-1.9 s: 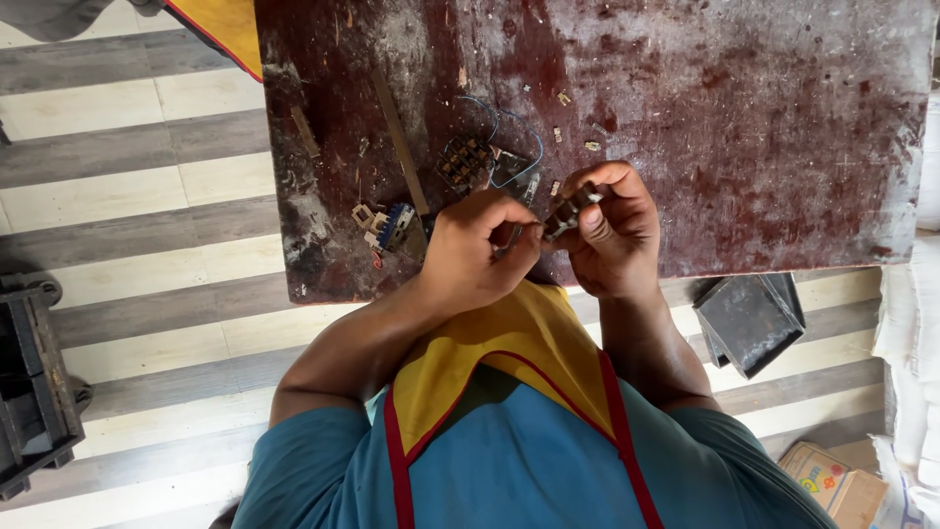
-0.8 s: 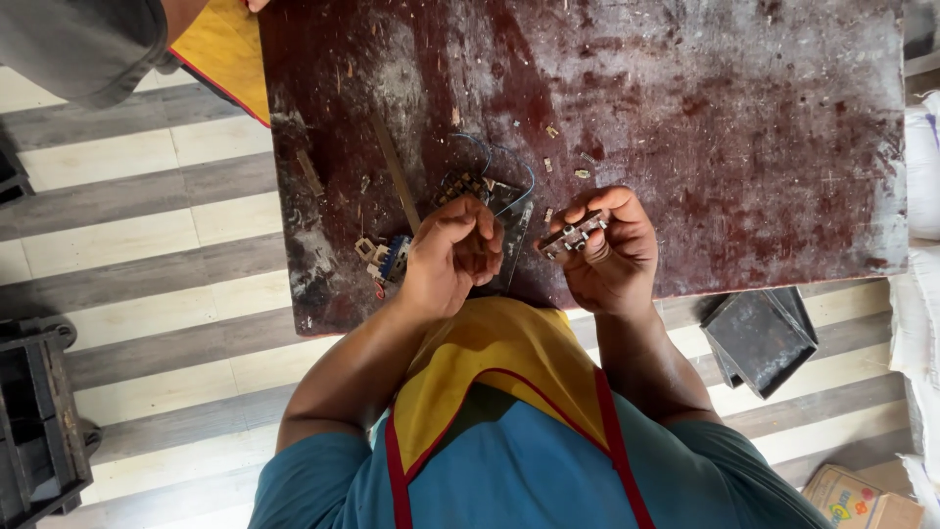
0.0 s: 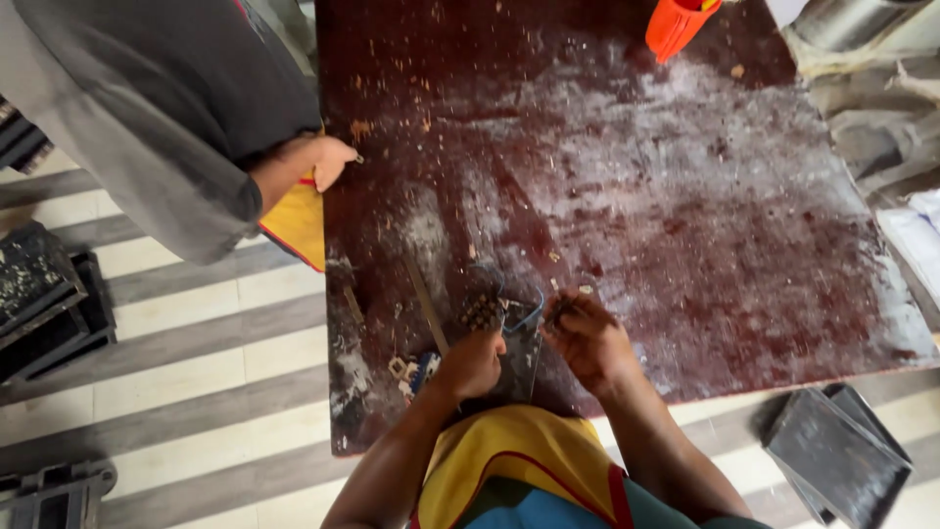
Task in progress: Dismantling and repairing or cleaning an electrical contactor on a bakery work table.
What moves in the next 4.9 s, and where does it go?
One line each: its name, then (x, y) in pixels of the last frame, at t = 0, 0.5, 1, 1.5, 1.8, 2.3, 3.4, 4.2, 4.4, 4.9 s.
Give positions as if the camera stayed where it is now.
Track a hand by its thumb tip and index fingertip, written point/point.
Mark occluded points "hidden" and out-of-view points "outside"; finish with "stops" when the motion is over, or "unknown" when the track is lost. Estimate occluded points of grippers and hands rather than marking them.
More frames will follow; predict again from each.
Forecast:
brown contact carrier bar with metal contacts: (557, 312) (523, 333) (509, 349) (516, 369) (521, 367) (543, 349) (433, 397) (418, 417) (433, 404) (422, 396)
left hand: (495, 354)/(500, 347) (508, 347)/(508, 343) (504, 367)/(505, 361) (521, 387)/(521, 359) (529, 377)/(530, 353) (545, 362)/(553, 339) (432, 383)/(435, 397) (418, 422)/(423, 407) (435, 404)/(438, 386) (427, 403)/(429, 385)
right hand: (567, 315)/(564, 294) (525, 348)/(528, 330) (516, 350)/(528, 344) (600, 293)/(532, 277) (642, 274)/(553, 238) (656, 272)/(573, 225) (694, 331)/(742, 325) (693, 275)/(734, 273) (674, 285)/(714, 278) (568, 301)/(592, 272)

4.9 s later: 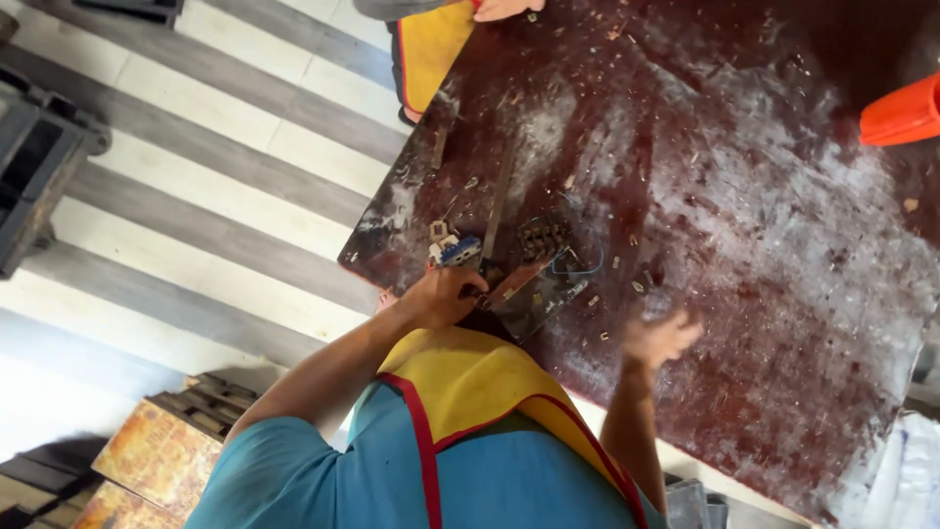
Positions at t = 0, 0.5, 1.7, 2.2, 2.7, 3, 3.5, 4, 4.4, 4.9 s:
brown contact carrier bar with metal contacts: (472, 291) (410, 269) (488, 219) (498, 228) (504, 233) (508, 233) (503, 228) (510, 230) (505, 232) (503, 236)
brown slotted plastic bar: (439, 148) (433, 154) (497, 221) (513, 229) (521, 231) (525, 229) (519, 223) (527, 225) (523, 228) (514, 221)
left hand: (473, 300)/(483, 287) (415, 271)/(412, 253) (482, 243)/(487, 202) (488, 253)/(493, 209) (493, 260)/(499, 222) (499, 258)/(502, 221) (503, 253)/(499, 228) (499, 256)/(502, 231) (499, 258)/(501, 231) (500, 259)/(494, 234)
right hand: (643, 298)/(687, 287) (426, 171)/(442, 127) (503, 256)/(520, 186) (516, 261)/(531, 190) (524, 260)/(537, 193) (529, 255)/(543, 193) (520, 249)/(537, 207) (530, 254)/(542, 214) (530, 254)/(544, 218) (529, 245)/(533, 214)

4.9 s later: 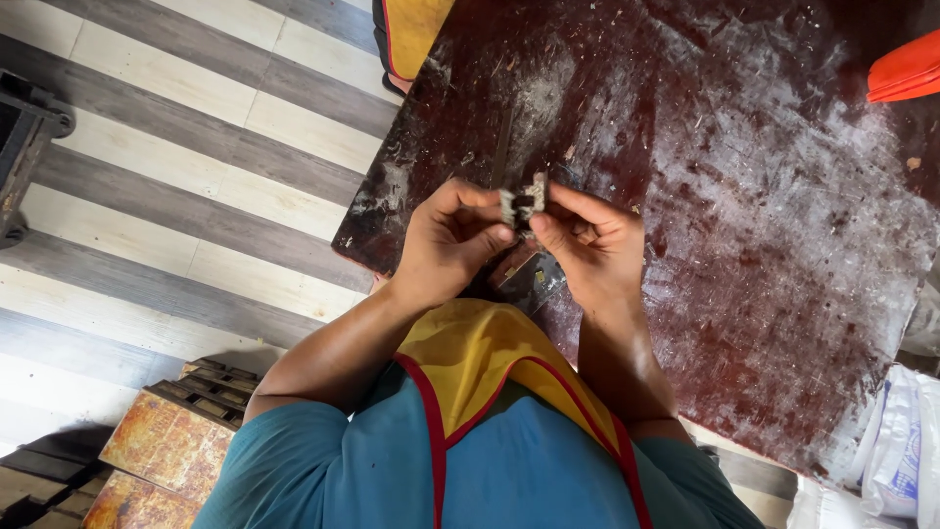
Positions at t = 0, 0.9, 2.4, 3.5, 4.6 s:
brown slotted plastic bar: (538, 195) (540, 214) (523, 213) (523, 203) (519, 197)
left hand: (504, 232)/(499, 206) (511, 242)/(500, 212) (496, 214)/(506, 188) (503, 230)/(503, 187) (519, 251)/(494, 187)
right hand: (537, 219)/(542, 185) (516, 236)/(529, 206) (531, 216)/(523, 185) (525, 221)/(529, 183) (507, 210)/(506, 183)

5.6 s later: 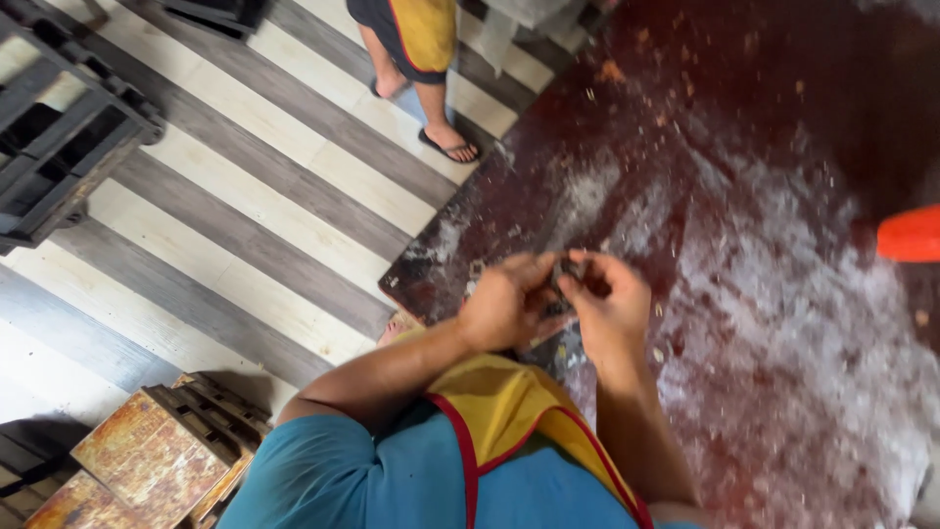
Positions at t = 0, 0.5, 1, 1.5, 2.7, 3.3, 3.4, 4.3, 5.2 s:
brown contact carrier bar with metal contacts: (560, 273) (561, 265) (555, 261) (556, 259) (565, 272) (570, 270) (571, 269) (502, 238) hidden
brown slotted plastic bar: (577, 270) (585, 268) (578, 259) (581, 257) (594, 278) (588, 290) (589, 290) (512, 245) hidden
left hand: (565, 316)/(566, 264) (555, 287)/(576, 248) (551, 283)/(571, 248) (550, 283)/(568, 250) (556, 284)/(569, 266) (549, 269)/(562, 259) (553, 274)/(563, 262) (495, 220)/(494, 216) (551, 241)/(537, 216)
right hand: (563, 276)/(573, 255) (581, 273)/(591, 250) (577, 268)/(591, 247) (568, 280)/(586, 247) (570, 288)/(576, 265) (537, 297)/(576, 244) (540, 293)/(571, 243) (501, 247)/(502, 238) (508, 271)/(515, 271)

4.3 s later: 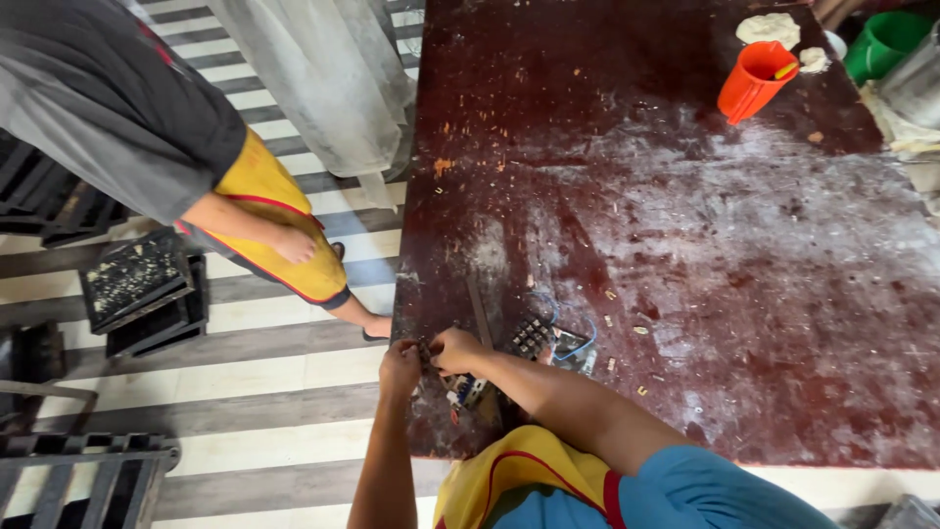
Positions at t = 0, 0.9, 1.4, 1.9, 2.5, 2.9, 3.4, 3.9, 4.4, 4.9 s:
brown contact carrier bar with metal contacts: (421, 354) hidden hidden hidden (389, 364) (377, 361) (361, 356) (371, 352) (381, 348) (493, 352)
brown slotted plastic bar: (430, 354) hidden hidden hidden (397, 364) (385, 357) (371, 348) (378, 349) (385, 349) (478, 359)
left hand: (413, 344)/(412, 340) (460, 322)/(440, 312) (475, 332)/(445, 300) (442, 354)/(407, 342) (388, 364)/(385, 351) (384, 335)/(384, 337) (340, 302)/(341, 310) (372, 285)/(347, 277) (404, 361)/(380, 330) (492, 380)/(487, 345)
right hand: (428, 360)/(428, 351) (453, 370)/(461, 363) (488, 328)/(491, 317) (535, 333)/(532, 325) (561, 348)/(563, 340) (575, 343)/(576, 338) (572, 344)/(574, 339) (576, 348)/(572, 339) (569, 355)/(566, 348) (487, 369)/(492, 361)

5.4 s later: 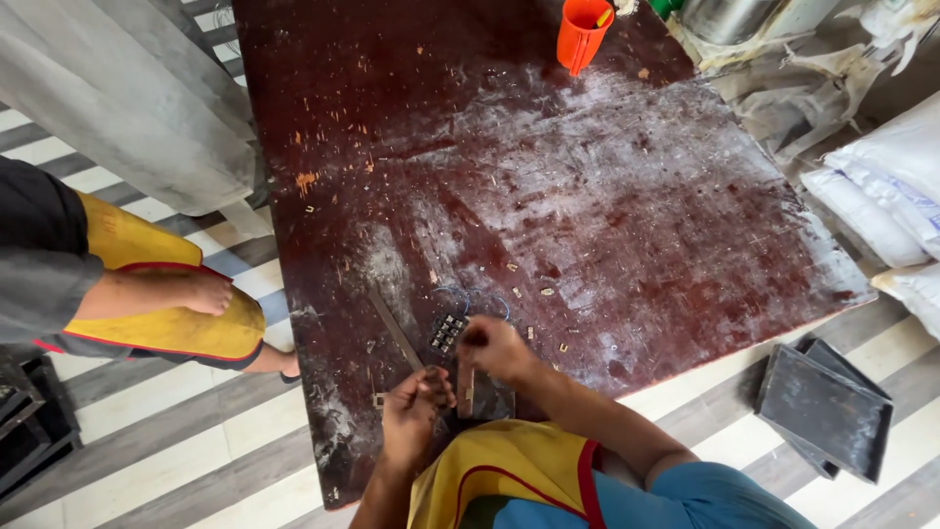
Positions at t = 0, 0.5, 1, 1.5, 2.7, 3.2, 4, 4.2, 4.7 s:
brown contact carrier bar with metal contacts: (455, 346) (470, 337) (456, 342) (445, 345) (453, 336) (454, 343) (437, 355) (431, 363) (444, 358)
brown slotted plastic bar: (436, 388) (424, 375) (421, 366) (405, 370) (407, 370) (397, 358) (400, 367) (401, 370) (419, 379)
left hand: (432, 382)/(446, 376) (431, 369)/(435, 363) (437, 372)/(423, 347) (426, 371)/(419, 358) (386, 392)/(417, 338) (396, 374)/(402, 326) (419, 388)/(401, 337) (421, 388)/(403, 341) (441, 410)/(420, 361)
right hand: (465, 354)/(464, 352) (477, 333)/(463, 333) (463, 352)/(454, 339) (474, 333)/(463, 322) (477, 314)/(467, 314) (462, 336)/(449, 317) (452, 356)/(443, 322) (456, 357)/(441, 325) (456, 359)/(450, 343)

